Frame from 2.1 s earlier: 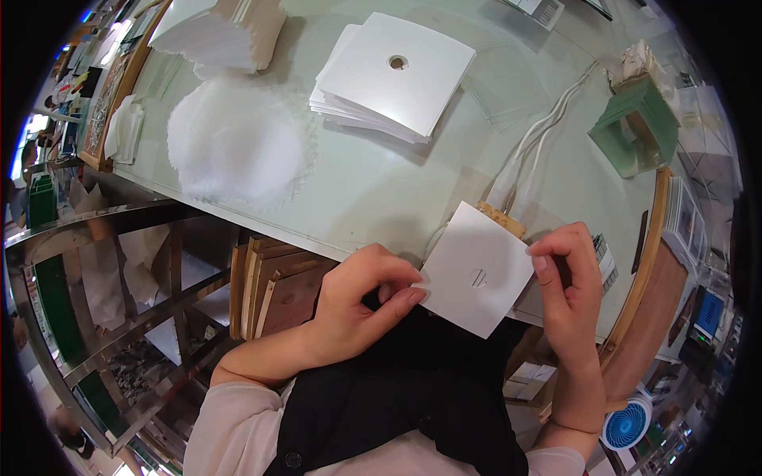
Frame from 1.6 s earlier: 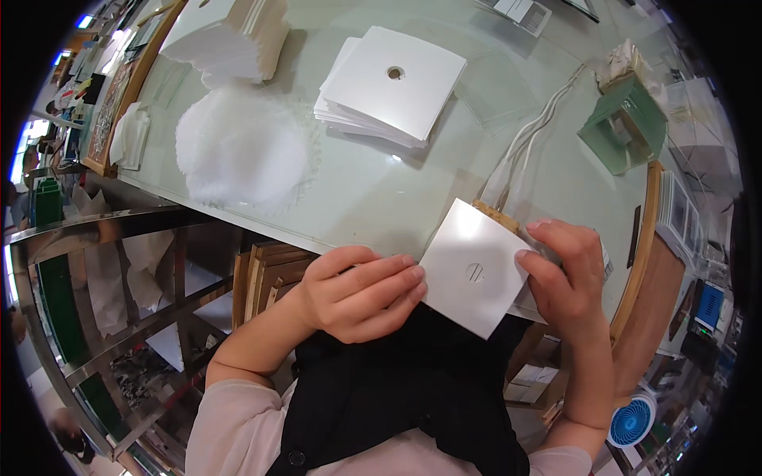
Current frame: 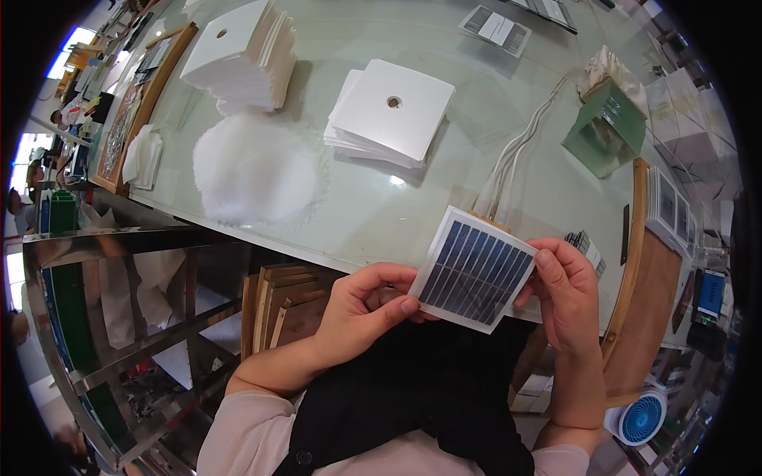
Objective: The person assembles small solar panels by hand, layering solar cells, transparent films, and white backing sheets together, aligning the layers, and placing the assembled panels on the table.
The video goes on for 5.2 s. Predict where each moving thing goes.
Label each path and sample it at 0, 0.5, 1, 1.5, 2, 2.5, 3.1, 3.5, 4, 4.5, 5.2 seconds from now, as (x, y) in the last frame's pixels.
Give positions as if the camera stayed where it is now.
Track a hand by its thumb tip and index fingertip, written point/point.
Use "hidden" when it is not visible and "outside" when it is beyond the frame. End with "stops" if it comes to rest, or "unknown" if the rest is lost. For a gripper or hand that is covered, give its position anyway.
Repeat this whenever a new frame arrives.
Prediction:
blue solar cell with clear layers: (477, 271) (479, 270) (480, 280) (457, 283) (453, 283) (454, 281) stops
left hand: (408, 304)/(420, 275) (411, 310)/(420, 272) (419, 353)/(429, 299) (415, 332)/(419, 318) (414, 330)/(414, 318) unknown
right hand: (545, 251)/(520, 249) (550, 248)/(524, 247) (557, 260)/(527, 258) (541, 265)/(515, 261) (536, 267)/(514, 263) unknown

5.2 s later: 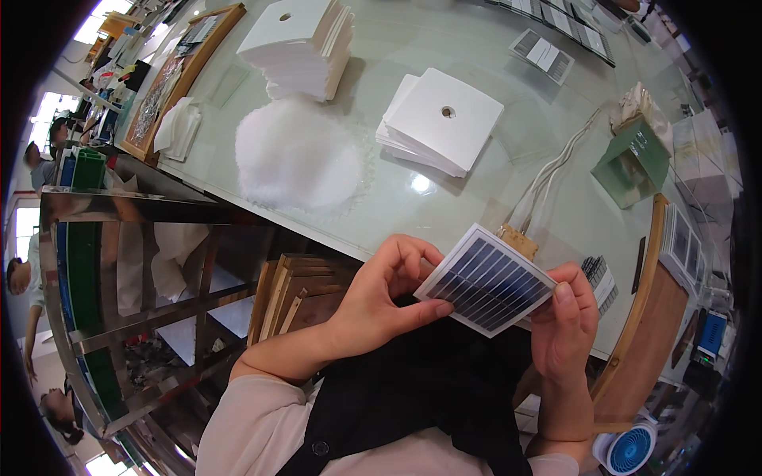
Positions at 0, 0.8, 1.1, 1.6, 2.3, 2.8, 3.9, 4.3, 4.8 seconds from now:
blue solar cell with clear layers: (486, 282) (481, 290) (484, 294) (496, 297) (485, 263) (489, 263) (488, 263) (489, 269) (500, 258)
white backing sheet with hole: hidden hidden hidden hidden hidden hidden (490, 261) (489, 269) (418, 185)
left hand: (444, 302)/(437, 279) (447, 325)/(463, 252) (441, 315)/(466, 276) (449, 310)/(470, 281) (438, 286)/(461, 256) (443, 292)/(463, 260) (443, 296)/(461, 258) (426, 305)/(455, 270) (368, 217)/(365, 177)
right hand: (565, 284)/(543, 281) (554, 272)/(535, 274) (551, 275)/(532, 275) (554, 272)/(545, 259) (507, 315)/(504, 317) (511, 310)/(512, 323) (511, 309)/(508, 312) (530, 309)/(516, 313) (532, 301)/(520, 301)

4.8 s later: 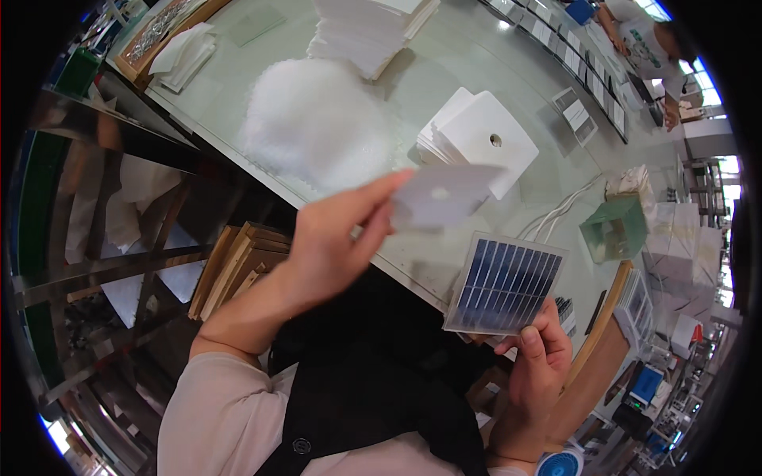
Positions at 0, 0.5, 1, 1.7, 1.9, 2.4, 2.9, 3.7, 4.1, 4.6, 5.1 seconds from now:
blue solar cell with clear layers: (505, 286) (498, 256) (478, 247) (445, 357) (470, 299) (480, 288) (475, 308) (449, 262) (528, 301) (596, 324) (581, 357)
white backing sheet with hole: (442, 196) (424, 186) stops
clear plastic bottle: hidden hidden hidden hidden hidden hidden hidden hidden hidden (641, 344) (647, 382)
left hand: (386, 215)/(401, 174) (445, 281)/(460, 226) (432, 261)/(456, 237) (443, 329)/(467, 326) (444, 299)/(453, 284) (444, 290)/(451, 268) (439, 305)/(446, 296) (418, 261)/(415, 257) (508, 296)/(502, 288) (587, 318)/(579, 316) (573, 352)/(563, 352)
right hand: (528, 329)/(514, 326) (520, 306)/(506, 307) (508, 293)/(494, 300) (503, 317)/(486, 304) (529, 299)/(521, 269) (503, 325)/(489, 323) (503, 345)/(495, 341) (593, 338)/(597, 332) (637, 355)/(639, 358) (655, 337)/(653, 350) (642, 379)/(665, 377)

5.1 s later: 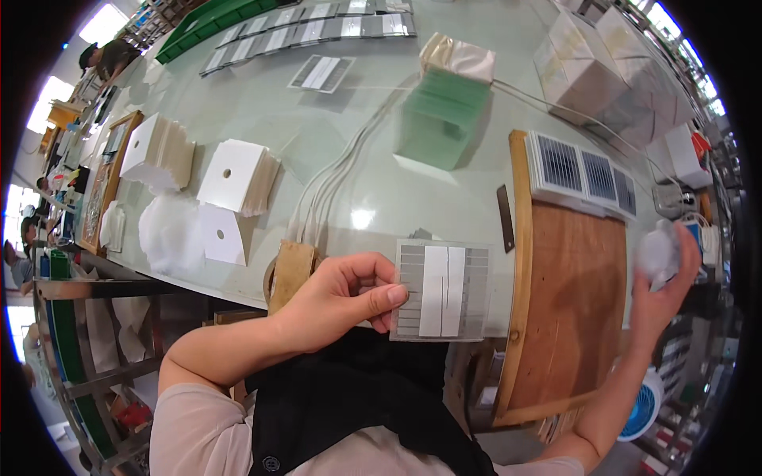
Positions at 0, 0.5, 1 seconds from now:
blue solar cell with clear layers: (442, 290) (427, 363) (423, 369)
clear plastic bottle: (658, 252) (559, 369) (544, 397)
left hand: (402, 291)/(401, 296) (395, 358)/(392, 361) (391, 360)/(391, 363)
right hand: (650, 253)/(681, 224) (569, 364)/(554, 359) (553, 392)/(525, 391)

